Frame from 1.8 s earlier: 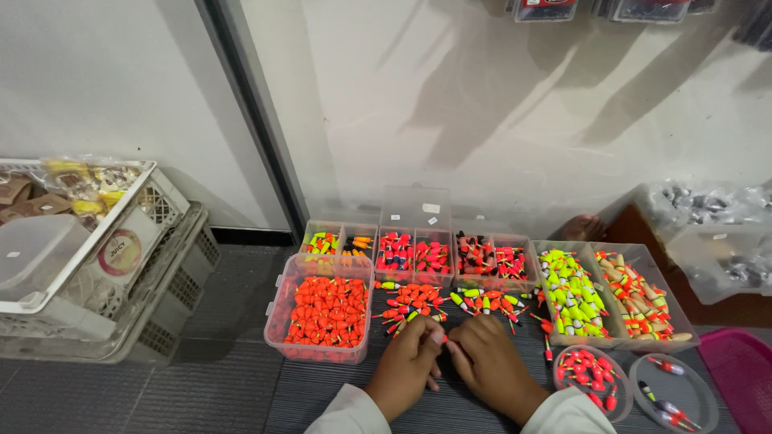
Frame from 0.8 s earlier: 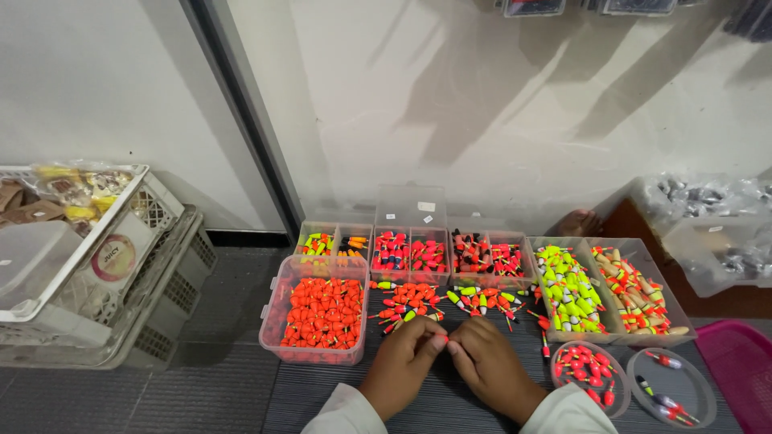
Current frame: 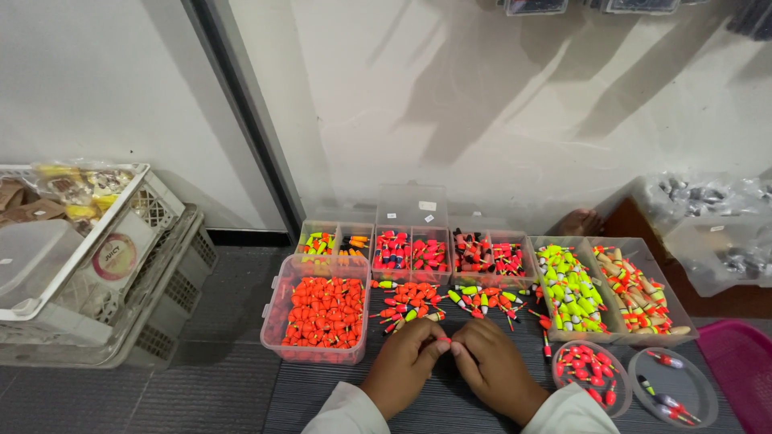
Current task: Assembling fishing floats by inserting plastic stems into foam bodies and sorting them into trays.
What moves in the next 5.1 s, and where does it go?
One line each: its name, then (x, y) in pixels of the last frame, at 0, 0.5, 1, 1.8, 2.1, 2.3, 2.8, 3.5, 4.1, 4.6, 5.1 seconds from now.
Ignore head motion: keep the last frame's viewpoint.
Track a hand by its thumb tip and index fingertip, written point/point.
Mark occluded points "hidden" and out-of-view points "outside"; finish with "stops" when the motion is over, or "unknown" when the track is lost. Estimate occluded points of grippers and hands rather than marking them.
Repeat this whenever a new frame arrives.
small pink-red fishing float: (445, 341) (445, 339) (444, 340) (446, 339) (473, 340) (556, 351) hidden hidden hidden hidden hidden
left hand: (445, 342)/(443, 347) (444, 343)/(446, 346) (445, 344)/(445, 343) (443, 342)/(446, 340) (433, 334)/(433, 319) (437, 339)/(440, 323) (434, 338)/(437, 319) (432, 331)/(436, 333) (434, 331)/(440, 332) (439, 336)/(435, 352) (440, 336)/(432, 351)
right hand: (452, 345)/(453, 354) (451, 345)/(452, 352) (453, 346)/(452, 351) (454, 346)/(451, 351) (479, 346)/(478, 343) (572, 365)/(570, 365) (471, 329)/(474, 313) (444, 335)/(445, 327) (447, 341)/(446, 326) (448, 335)/(448, 340) (451, 334)/(454, 347)

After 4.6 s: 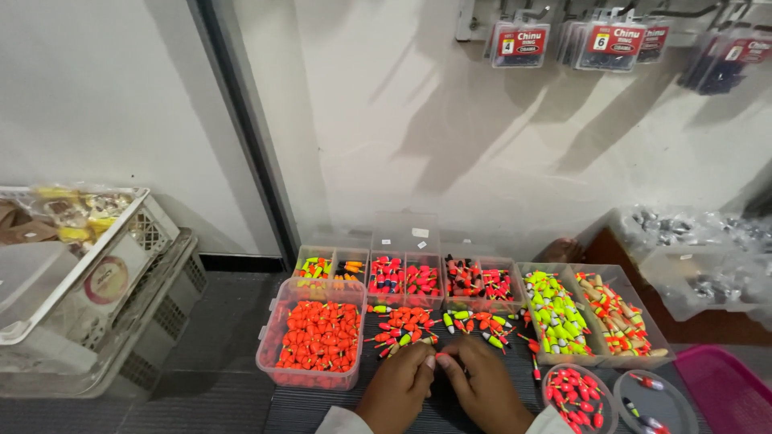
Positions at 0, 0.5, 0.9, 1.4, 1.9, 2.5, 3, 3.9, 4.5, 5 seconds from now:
right hand: (441, 358)/(441, 363) (444, 357)/(447, 371) (443, 359)/(442, 367) (437, 365)/(436, 347) (438, 362)/(435, 359) (442, 361)/(440, 367) (439, 365)/(437, 350) (443, 363)/(446, 369) (557, 388)/(560, 375) (451, 341)/(463, 327)

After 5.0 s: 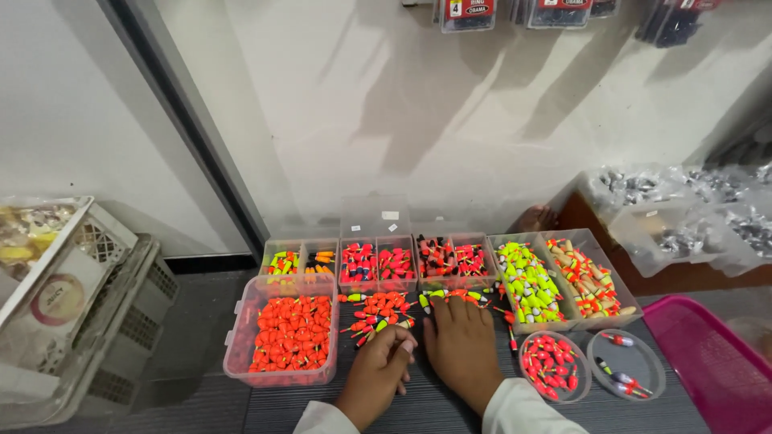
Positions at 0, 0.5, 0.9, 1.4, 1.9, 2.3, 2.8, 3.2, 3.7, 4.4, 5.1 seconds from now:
left hand: (409, 344)/(415, 348) (400, 334)/(398, 328) (399, 332)/(406, 352) (400, 330)/(401, 350) (400, 331)/(403, 347) (407, 341)/(408, 342) (407, 339)/(410, 343) (407, 341)/(407, 351) (406, 339)/(408, 357) (402, 333)/(409, 351) (414, 347)/(420, 339)
right hand: (426, 322)/(437, 307) (416, 339)/(419, 336) (409, 347)/(412, 346) (412, 348)/(415, 353) (413, 348)/(416, 353) (413, 346)/(416, 352) (414, 347)/(417, 352) (410, 352)/(416, 361) (413, 350)/(415, 356) (414, 351)/(419, 354) (548, 361)/(553, 348)

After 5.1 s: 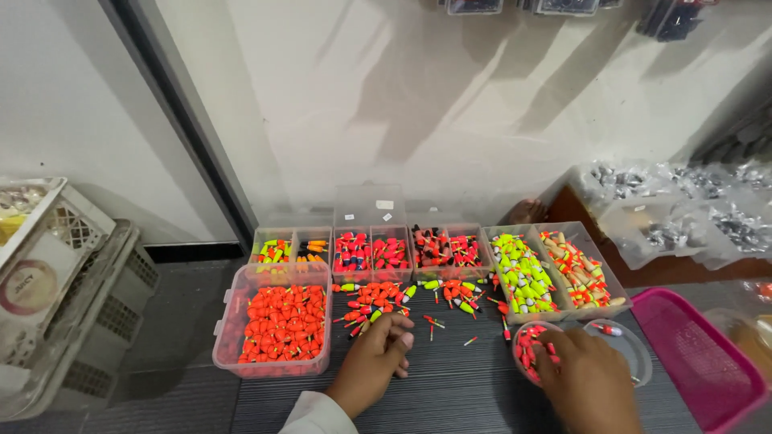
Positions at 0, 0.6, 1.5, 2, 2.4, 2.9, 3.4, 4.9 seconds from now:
left hand: (408, 337)/(413, 329) (410, 339)/(416, 335) (402, 332)/(404, 344) (400, 335)/(401, 347) stops
right hand: (539, 351)/(544, 338) (493, 344)/(509, 329) (414, 345)/(412, 334) (415, 339)/(411, 330) (414, 340)/(409, 328) (412, 340)/(408, 332) (413, 339)/(409, 334) (415, 336)/(415, 346)

